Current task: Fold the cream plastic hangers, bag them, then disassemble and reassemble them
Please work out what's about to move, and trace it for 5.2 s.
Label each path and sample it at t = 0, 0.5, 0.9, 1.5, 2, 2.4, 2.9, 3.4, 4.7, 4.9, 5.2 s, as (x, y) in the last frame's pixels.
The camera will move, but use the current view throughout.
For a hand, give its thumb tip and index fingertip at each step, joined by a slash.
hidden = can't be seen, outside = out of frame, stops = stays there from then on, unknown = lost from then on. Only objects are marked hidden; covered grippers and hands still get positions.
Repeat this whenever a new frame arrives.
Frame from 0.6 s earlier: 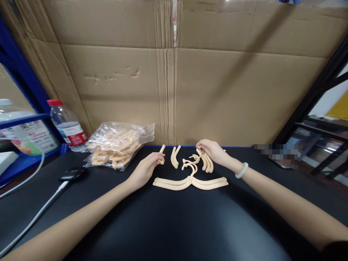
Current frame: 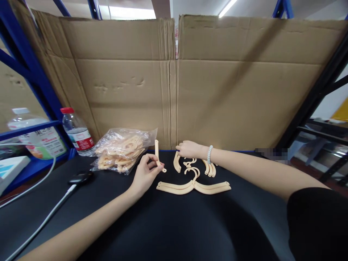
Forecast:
cream plastic hanger arm: (157, 156) (166, 169) (169, 184) (169, 187) (173, 191) (173, 197) (172, 188) (170, 187) (167, 185) stops
cream plastic hanger hook: (201, 155) (202, 156) (198, 171) (203, 173) (199, 176) (199, 177) (199, 179) (190, 174) stops
cream plastic hanger arm: (207, 166) (207, 166) (207, 166) (207, 166) (207, 166) (207, 166) (207, 166) (207, 166) (207, 161) (207, 156) (202, 159)
left hand: (163, 164)/(157, 161) (180, 179)/(175, 175) (190, 190)/(182, 190) (189, 192)/(183, 192) (190, 195)/(185, 197) (190, 195)/(186, 201) (192, 196)/(182, 195) (191, 194)/(188, 192) stops
right hand: (181, 153)/(183, 156) (202, 155)/(197, 156) (205, 171)/(202, 170) (197, 184)/(196, 185) (194, 188)/(195, 191) (193, 190)/(196, 193) (192, 192)/(198, 196) (203, 172)/(199, 169) (209, 163)/(204, 164) (212, 157)/(208, 156) (210, 164)/(211, 162)

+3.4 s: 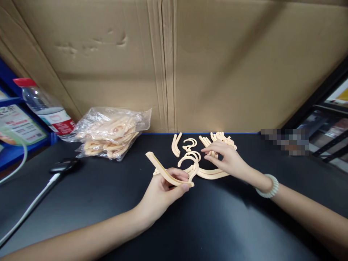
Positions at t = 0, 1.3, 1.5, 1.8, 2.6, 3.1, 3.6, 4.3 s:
cream plastic hanger arm: (167, 175) (163, 174) (163, 173) (163, 174) (163, 175) (161, 175) (158, 169) (175, 182)
cream plastic hanger hook: (190, 161) (190, 159) (190, 158) (188, 159) (187, 169) (186, 168) (185, 151) (195, 157)
cream plastic hanger arm: (205, 144) (210, 145) (211, 140) (205, 144) (204, 163) (209, 172) (215, 164) (213, 180)
left hand: (192, 185)/(188, 181) (192, 184)/(189, 179) (192, 183)/(189, 178) (191, 183)/(187, 179) (193, 190)/(190, 188) (191, 187)/(188, 185) (185, 177)/(181, 174) (163, 180)/(162, 181)
right hand: (205, 158)/(201, 155) (212, 147)/(206, 149) (218, 141)/(211, 140) (215, 150)/(216, 147) (195, 182)/(192, 176) (194, 190)/(192, 182) (204, 174)/(206, 169) (229, 178)/(232, 175)

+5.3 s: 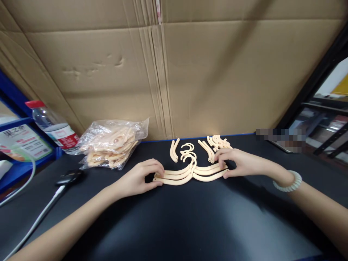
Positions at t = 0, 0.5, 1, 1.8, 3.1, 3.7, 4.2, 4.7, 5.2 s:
cream plastic hanger arm: (171, 151) (171, 151) (171, 149) (168, 147) (170, 177) (175, 187) (171, 175) (166, 178) (166, 179)
cream plastic hanger hook: (188, 144) (188, 144) (184, 141) (188, 135) (203, 166) (200, 163) (200, 165) (177, 168) (185, 160)
left hand: (162, 181)/(163, 181) (169, 163)/(174, 157) (172, 155)/(174, 150) (171, 145)/(169, 142) (179, 179)/(174, 179) (184, 187)/(181, 187) (181, 177)/(176, 176) (192, 185)/(189, 186) (191, 183)/(191, 183)
right hand: (222, 176)/(224, 172) (197, 150)/(192, 151) (184, 144)/(182, 140) (190, 131)/(190, 132) (197, 173)/(197, 172) (194, 180)/(197, 181) (193, 182)/(197, 181) (204, 158)/(201, 157) (208, 158)/(205, 160)

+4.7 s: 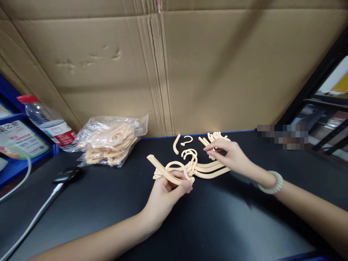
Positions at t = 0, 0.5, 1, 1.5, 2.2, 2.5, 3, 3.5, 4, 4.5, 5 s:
cream plastic hanger arm: (167, 175) (168, 176) (167, 176) (167, 178) (169, 179) (169, 180) (167, 173) (173, 167) (178, 185) (178, 180) (178, 179)
cream plastic hanger hook: (178, 165) (187, 157) (186, 161) (183, 171) (185, 177) (184, 178) (188, 159) (194, 142) (195, 158) (196, 155) (196, 154)
cream plastic hanger arm: (206, 144) (207, 145) (204, 137) (206, 154) (205, 166) (203, 170) (219, 160) (215, 163) (212, 181) (212, 175) (216, 176)
left hand: (194, 182)/(191, 183) (193, 181)/(193, 180) (194, 182)/(192, 179) (195, 185)/(191, 182) (198, 190)/(194, 190) (198, 190)/(194, 191) (188, 173)/(182, 173) (164, 167)/(161, 165) (165, 182)/(163, 182) (168, 180)/(163, 179) (169, 176)/(166, 173)
right hand: (206, 155)/(202, 154) (210, 155)/(206, 157) (217, 137)/(212, 139) (199, 174)/(197, 165) (196, 186)/(194, 177) (196, 187)/(198, 183) (200, 172)/(205, 168) (222, 166)/(223, 162) (224, 180)/(227, 178) (225, 170)/(223, 166) (225, 162)/(222, 162)

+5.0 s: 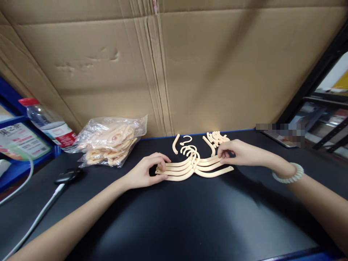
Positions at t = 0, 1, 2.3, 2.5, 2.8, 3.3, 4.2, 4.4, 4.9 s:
cream plastic hanger arm: (174, 144) (174, 144) (175, 142) (171, 139) (171, 159) (172, 172) (177, 181) stops
cream plastic hanger hook: (187, 138) (187, 138) (188, 136) (194, 134) (209, 157) (203, 165) (200, 161) stops
left hand: (167, 175)/(165, 173) (163, 160)/(161, 163) (178, 141)/(176, 137) (174, 142)/(173, 141) (180, 163)/(177, 166) (179, 174)/(179, 175) (182, 183)/(184, 183) (182, 184)/(184, 183) (182, 185)/(186, 185)
right hand: (222, 161)/(220, 161) (225, 145)/(222, 148) (184, 137)/(184, 136) (195, 133)/(194, 136) (204, 152)/(201, 152) (200, 171)/(203, 162) (200, 174)/(200, 175) (200, 174)/(202, 176) (198, 176)/(203, 179)

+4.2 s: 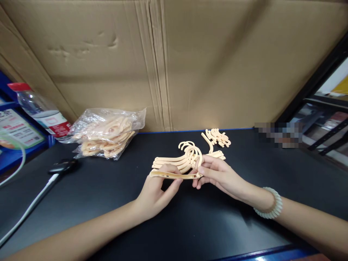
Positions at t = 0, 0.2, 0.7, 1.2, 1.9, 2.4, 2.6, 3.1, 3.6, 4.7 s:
cream plastic hanger arm: (173, 175) (173, 176) (173, 177) (173, 167) (166, 168) (164, 169) (164, 169) (164, 168) (164, 168) (163, 175)
cream plastic hanger hook: (198, 156) (199, 156) (199, 158) (200, 160) (177, 155) (180, 152) (182, 152) (182, 155) (182, 155) (187, 171)
cream plastic hanger arm: (209, 143) (209, 143) (209, 143) (209, 143) (210, 141) (212, 136) (210, 137) (199, 148) (204, 153) (201, 155)
left hand: (178, 177)/(180, 178) (178, 178)/(181, 178) (179, 180)/(182, 180) (185, 175)/(183, 175) (190, 175)/(186, 175) (188, 174)/(187, 173) (187, 174)/(187, 173) (188, 174)/(184, 174) (189, 174)/(185, 174) (194, 184)/(192, 185)
right hand: (196, 169)/(197, 171) (197, 170)/(198, 172) (195, 171)/(200, 175) (193, 174)/(200, 177) (213, 142)/(205, 141) (215, 136)/(210, 137) (216, 137)/(212, 135) (205, 156)/(200, 154) (201, 160)/(204, 162) (193, 178)/(193, 173)

